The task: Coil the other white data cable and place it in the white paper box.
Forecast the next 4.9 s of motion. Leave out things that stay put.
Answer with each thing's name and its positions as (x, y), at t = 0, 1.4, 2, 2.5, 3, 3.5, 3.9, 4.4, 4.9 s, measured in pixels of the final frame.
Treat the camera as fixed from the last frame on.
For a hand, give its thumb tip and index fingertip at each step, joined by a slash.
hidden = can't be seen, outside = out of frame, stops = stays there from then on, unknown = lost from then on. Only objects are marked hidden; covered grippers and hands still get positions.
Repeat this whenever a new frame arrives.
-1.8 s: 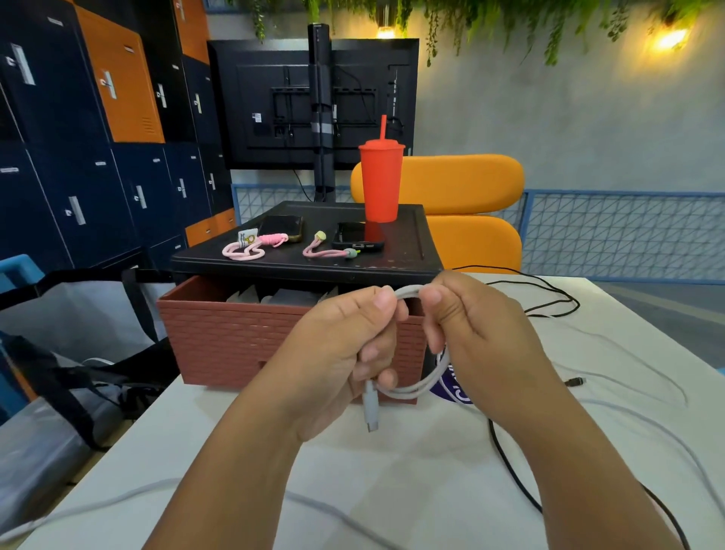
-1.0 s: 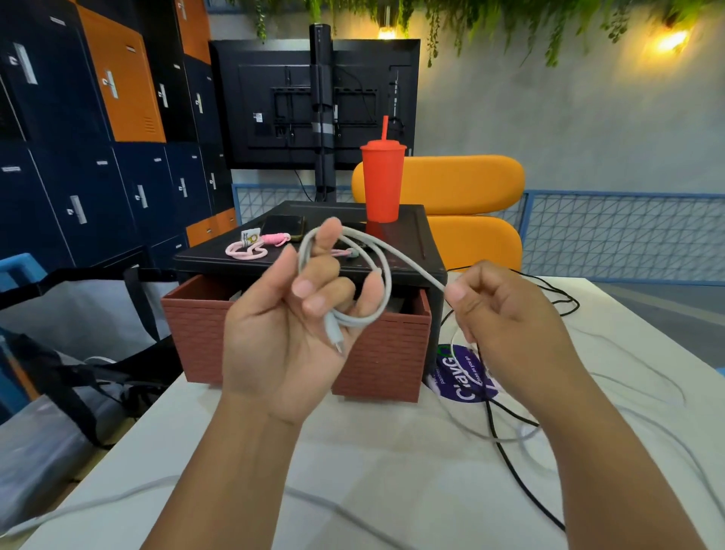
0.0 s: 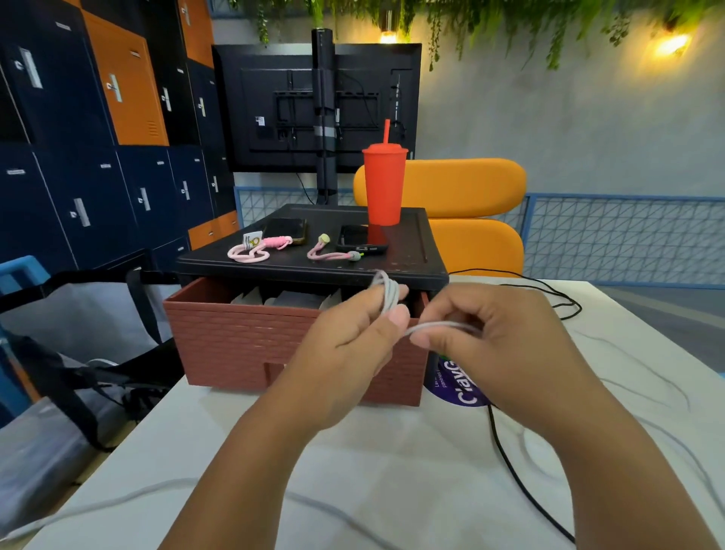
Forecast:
white data cable: (391, 301) (367, 268) (335, 268) (426, 344) (399, 347) (396, 340) (388, 324) (370, 308) (387, 323)
left hand: (405, 308)/(428, 291) (295, 244)/(326, 252) (352, 268)/(386, 269) (411, 299)/(388, 370) (391, 321)/(396, 364) (363, 266)/(380, 324) (349, 254)/(362, 296) (380, 283)/(367, 285) (369, 271)/(364, 306)
right hand: (405, 333)/(418, 340) (447, 279)/(436, 296) (372, 377)/(355, 381) (384, 346)/(398, 360) (412, 297)/(409, 312) (412, 286)/(403, 308) (361, 334)/(380, 308) (368, 327)/(388, 300) (419, 285)/(423, 292)

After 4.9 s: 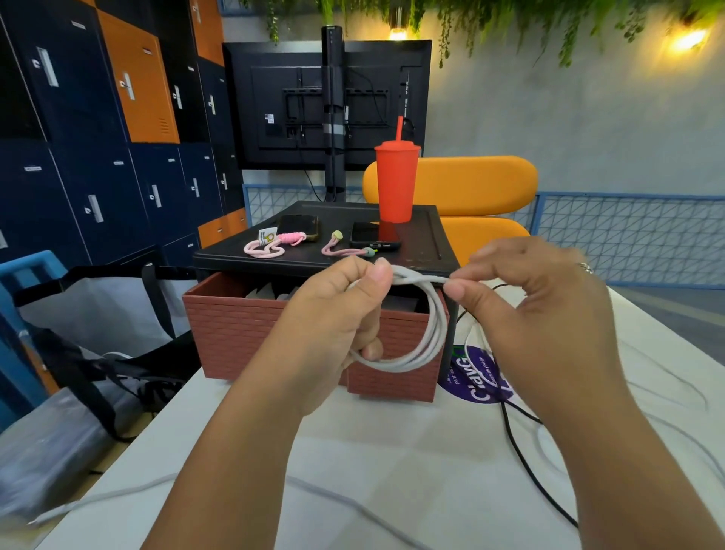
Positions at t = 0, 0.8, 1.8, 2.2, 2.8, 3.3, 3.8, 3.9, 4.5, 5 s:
white data cable: (410, 318) (424, 328) (441, 316) (411, 318) (432, 328) (410, 307) (394, 300) (334, 268) (393, 302) (427, 311)
left hand: (392, 266)/(387, 301) (401, 268)/(402, 298) (407, 265)/(419, 295) (382, 260)/(398, 299) (420, 249)/(445, 300) (408, 235)/(415, 284) (336, 229)/(356, 265) (280, 216)/(307, 248) (358, 246)/(364, 267) (388, 250)/(408, 278)
right hand: (440, 281)/(447, 287) (423, 292)/(408, 291) (480, 268)/(447, 269) (459, 243)/(449, 251) (440, 269)/(411, 303) (386, 324)/(397, 339) (414, 318)/(408, 313) (439, 308)/(428, 313) (392, 308)/(380, 304) (447, 296)/(443, 286)

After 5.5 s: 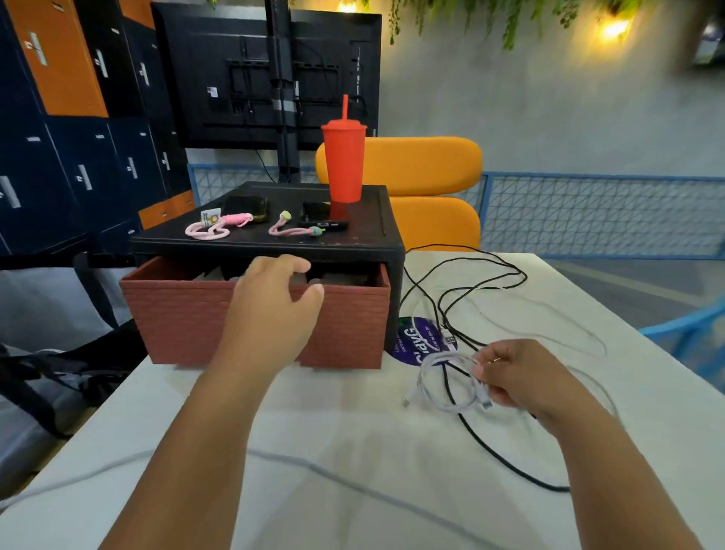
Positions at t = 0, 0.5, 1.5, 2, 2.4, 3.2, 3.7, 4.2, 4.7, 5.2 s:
white data cable: (449, 381) (455, 406) stops
red-brown woven plastic drawer: (258, 314) (264, 318) (249, 338) (226, 384) (217, 394) stops
white paper box: hidden hidden (308, 359) (308, 359) (308, 359) (297, 341) (272, 293) (351, 342) outside outside
left hand: (317, 278)/(311, 257) (282, 289)/(283, 267) (287, 320)/(280, 325) (274, 374)/(258, 380) (280, 338)/(249, 351) (229, 302)/(228, 323) (134, 222)/(163, 242) (218, 226)/(224, 217) outside/(255, 482) (208, 519)/(236, 511)
right hand: (476, 372)/(471, 375) (483, 374)/(474, 381) (364, 247)/(365, 233) (365, 246)/(366, 232) (366, 246)/(366, 232) (366, 246)/(365, 232) (360, 230)/(362, 244) (442, 263)/(404, 270) outside/(454, 471) outside/(456, 468)

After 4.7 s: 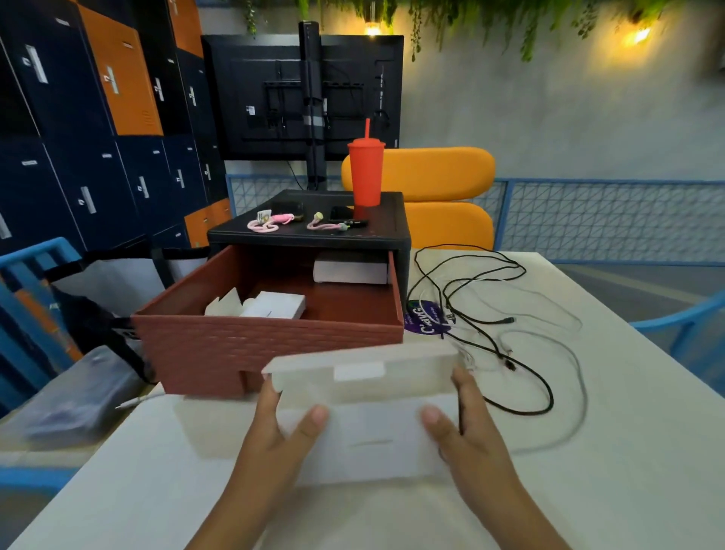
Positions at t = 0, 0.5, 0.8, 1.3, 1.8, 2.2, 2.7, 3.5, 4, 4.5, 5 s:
white data cable: (464, 357) (464, 357) (464, 357) (446, 357) (518, 371) (484, 462) (409, 377) (398, 387) (392, 392) (369, 393) (344, 382)
white data cable: (532, 449) (532, 449) (532, 449) (532, 449) (532, 449) (532, 449) (532, 449) (532, 449) (532, 449) (509, 460) (412, 522)
white paper box: (365, 422) (358, 444) (355, 433) (355, 424) (363, 426) (366, 426) (361, 427) (349, 423) (349, 422) (327, 418) (297, 408)
left hand: (339, 405)/(309, 361) (278, 393)/(296, 385) (281, 387)/(294, 389) (312, 388)/(278, 387) (312, 392)/(291, 408) (311, 405)/(308, 386) (305, 403)/(295, 356) (303, 402)/(294, 357) (318, 409)/(288, 359) (283, 415)/(257, 360) (247, 395)/(228, 343)
right hand: (429, 421)/(427, 364) (445, 413)/(432, 371) (448, 380)/(448, 359) (467, 373)/(459, 370) (540, 384)/(524, 386) (515, 479)/(502, 490) (437, 378)/(424, 380) (406, 420)/(383, 387) (482, 430)/(440, 378) (428, 445)/(403, 424) (437, 497)/(417, 495)

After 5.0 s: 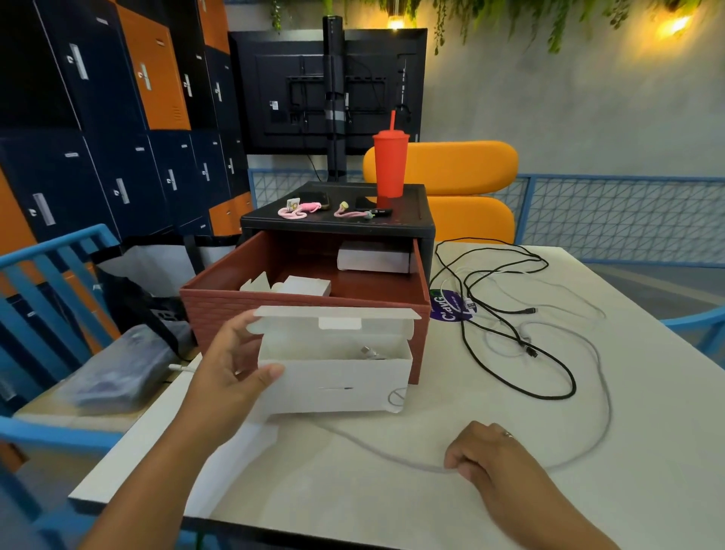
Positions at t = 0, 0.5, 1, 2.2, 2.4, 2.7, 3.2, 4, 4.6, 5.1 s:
white data cable: (373, 354) (389, 365) stops
white data cable: (442, 469) (514, 496) (504, 484) (518, 447) (492, 509) hidden hidden hidden hidden hidden
white paper box: (336, 366) (355, 379) (357, 378) (367, 385) stops
left hand: (283, 363)/(267, 314) (301, 370)/(293, 322) (312, 377)/(292, 327) (296, 400)/(299, 428) (315, 408)/(334, 420) (370, 372)/(367, 325) (424, 430)/(439, 386) (419, 414)/(432, 416) (385, 385)/(407, 441) (318, 369)/(355, 342)
right hand: (458, 465)/(440, 462) (398, 505)/(379, 475) (413, 474)/(395, 466) (508, 428)/(493, 431) (487, 499)/(471, 481) (428, 518)/(424, 530) (483, 418)/(458, 419) (488, 366)/(469, 389) (482, 353)/(486, 382) (459, 448)/(513, 474)

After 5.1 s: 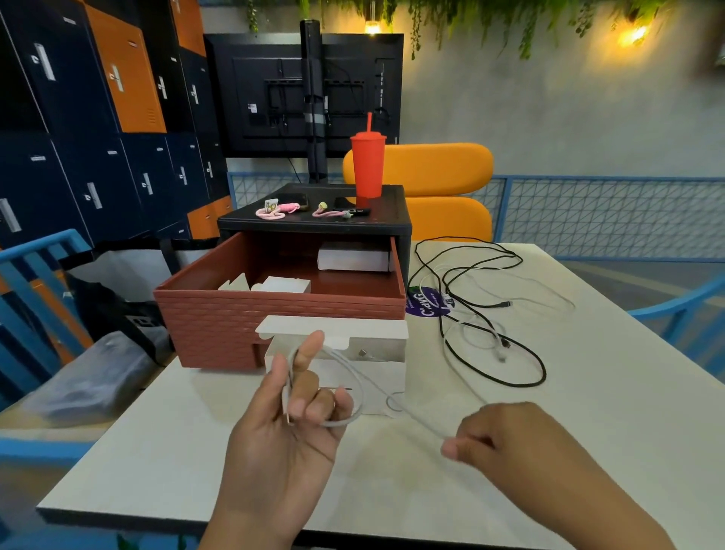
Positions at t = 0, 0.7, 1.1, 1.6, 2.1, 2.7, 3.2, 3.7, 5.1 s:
white data cable: (379, 391) (367, 450) (390, 454) (409, 415) (413, 428) (398, 439) (401, 419) (389, 418) (403, 419)
left hand: (293, 358)/(331, 333) (331, 403)/(332, 387) (414, 437)/(415, 379) (408, 414)/(436, 448) (381, 395)/(402, 408) (334, 374)/(358, 401) (338, 377)/(341, 401) (328, 374)/(330, 392) (393, 409)/(411, 413)
right hand: (434, 433)/(485, 455) (389, 521)/(450, 547) (375, 517)/(380, 534) (415, 414)/(411, 382) (435, 390)/(432, 423) (413, 402)/(388, 408) (481, 366)/(454, 374) (458, 391)/(456, 343) (419, 384)/(395, 351)

